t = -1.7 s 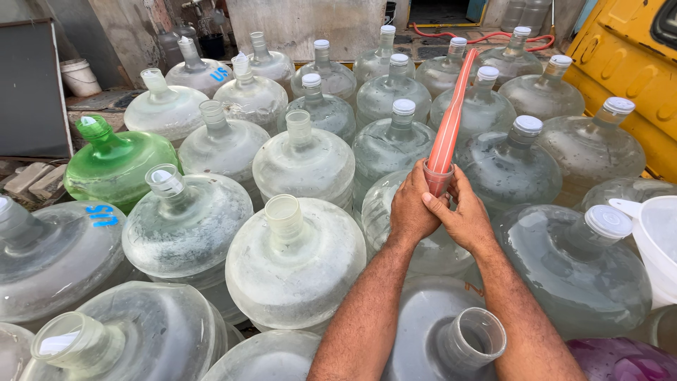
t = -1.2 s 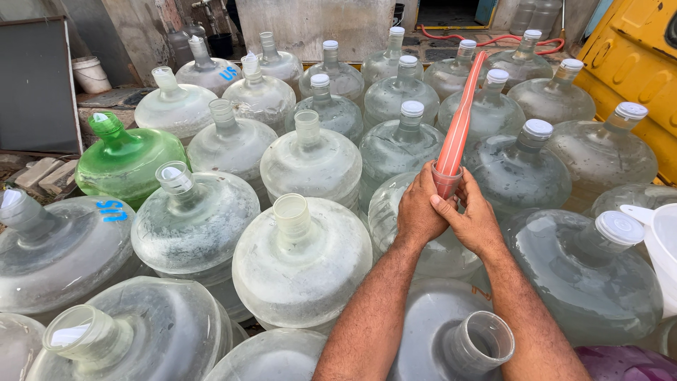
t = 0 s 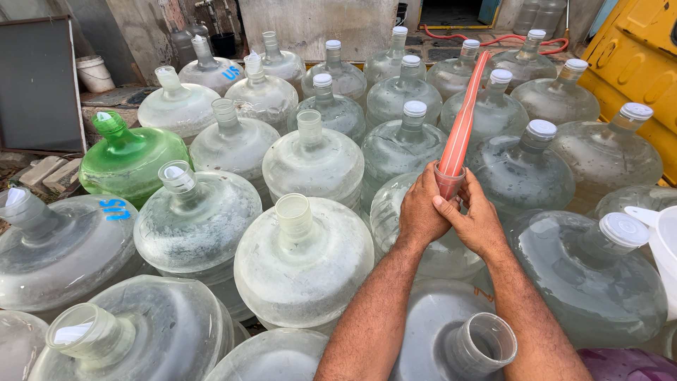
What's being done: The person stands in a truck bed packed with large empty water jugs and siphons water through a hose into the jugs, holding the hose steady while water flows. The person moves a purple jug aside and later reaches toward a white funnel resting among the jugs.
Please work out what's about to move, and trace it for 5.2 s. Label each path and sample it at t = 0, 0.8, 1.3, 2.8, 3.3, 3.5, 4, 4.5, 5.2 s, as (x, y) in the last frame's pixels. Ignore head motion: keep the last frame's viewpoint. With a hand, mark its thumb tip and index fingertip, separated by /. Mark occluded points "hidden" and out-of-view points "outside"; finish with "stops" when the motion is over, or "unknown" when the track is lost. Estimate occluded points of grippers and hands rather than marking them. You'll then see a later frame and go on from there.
right hand: (436, 200)/(463, 167) (436, 200)/(463, 166) (432, 202)/(459, 165) (433, 205)/(465, 170) (434, 203)/(465, 168) (434, 203)/(464, 168) (436, 200)/(463, 165) (439, 198)/(466, 165) (439, 199)/(476, 163)

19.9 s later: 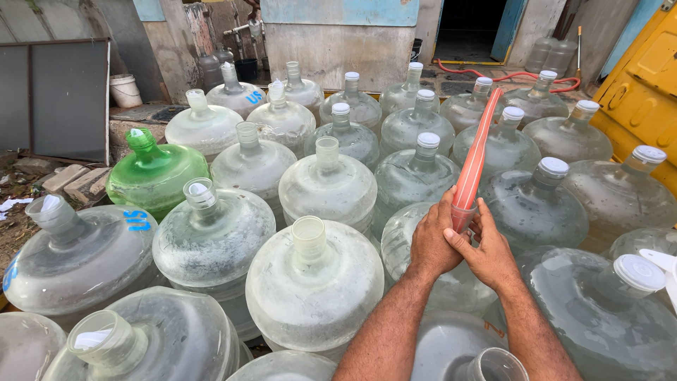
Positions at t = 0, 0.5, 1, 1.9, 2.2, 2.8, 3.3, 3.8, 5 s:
left hand: (468, 239)/(449, 188) (467, 237)/(449, 187) (466, 236)/(449, 187) (468, 238)/(449, 188) (468, 239)/(449, 189) (465, 238)/(432, 189) (466, 240)/(441, 195) stops

